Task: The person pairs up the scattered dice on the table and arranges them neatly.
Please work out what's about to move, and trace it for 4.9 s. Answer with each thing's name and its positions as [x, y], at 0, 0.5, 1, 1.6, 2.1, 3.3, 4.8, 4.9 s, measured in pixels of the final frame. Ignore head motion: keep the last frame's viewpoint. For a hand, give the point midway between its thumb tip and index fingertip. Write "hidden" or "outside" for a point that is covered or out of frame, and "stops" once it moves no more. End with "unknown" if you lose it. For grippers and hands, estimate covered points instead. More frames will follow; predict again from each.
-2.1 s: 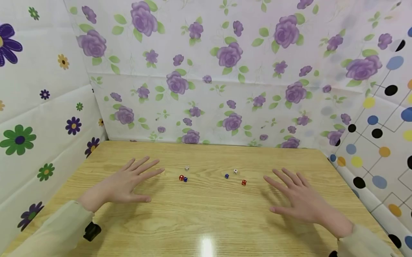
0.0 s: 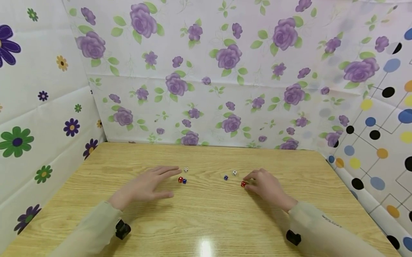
red die: [243, 184] [242, 184] [237, 189] [228, 197] [226, 200] [221, 208] stops
left hand: [176, 181] [180, 182] [185, 183] [195, 188] [202, 193] [213, 206] [216, 207] [216, 207]
right hand: [241, 182] [239, 183] [235, 189] [226, 196] [223, 199] [218, 207] stops

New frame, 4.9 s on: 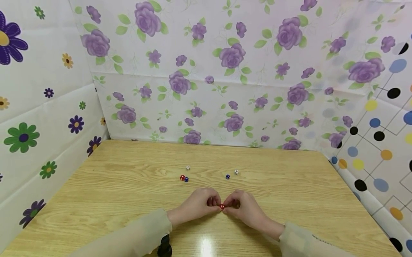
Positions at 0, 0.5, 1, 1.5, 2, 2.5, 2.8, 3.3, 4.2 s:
left hand: [218, 205] [218, 206] [218, 206] [210, 199] [193, 179] [182, 172] [180, 173] [180, 176] [180, 178]

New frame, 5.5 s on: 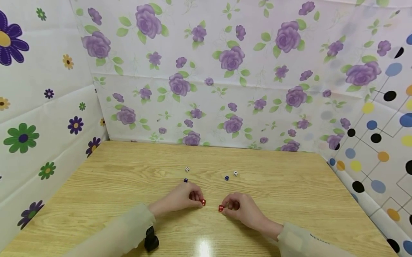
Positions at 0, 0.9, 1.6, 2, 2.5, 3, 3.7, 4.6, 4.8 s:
red die: [203, 202] [212, 208] stops
left hand: [201, 202] [209, 207] [211, 207] [211, 207] [211, 207] [212, 207] [212, 206] [183, 175] [183, 175]

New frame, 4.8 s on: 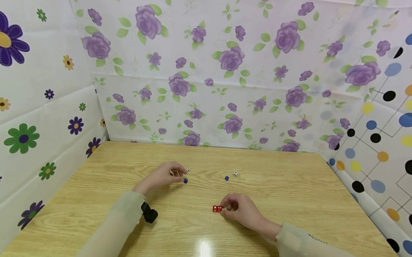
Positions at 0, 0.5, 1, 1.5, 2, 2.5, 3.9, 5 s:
blue die: [185, 181] [185, 181] [186, 180] [186, 181] [190, 183] [196, 185] [211, 196] [214, 197]
left hand: [183, 175] [184, 178] [184, 179] [184, 180] [188, 181] [194, 184] [208, 195] [211, 197]

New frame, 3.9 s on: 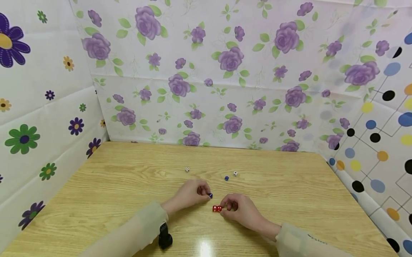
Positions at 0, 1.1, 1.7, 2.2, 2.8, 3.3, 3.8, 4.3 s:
right hand: [218, 208] [218, 208] [218, 208] [217, 208] [223, 195] [227, 175] [224, 176] [224, 177]

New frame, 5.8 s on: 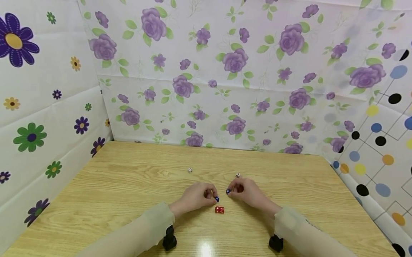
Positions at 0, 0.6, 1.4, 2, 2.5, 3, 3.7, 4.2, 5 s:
blue die: [228, 191] [227, 194] [224, 197] stops
right hand: [225, 191] [224, 194] [221, 197] stops

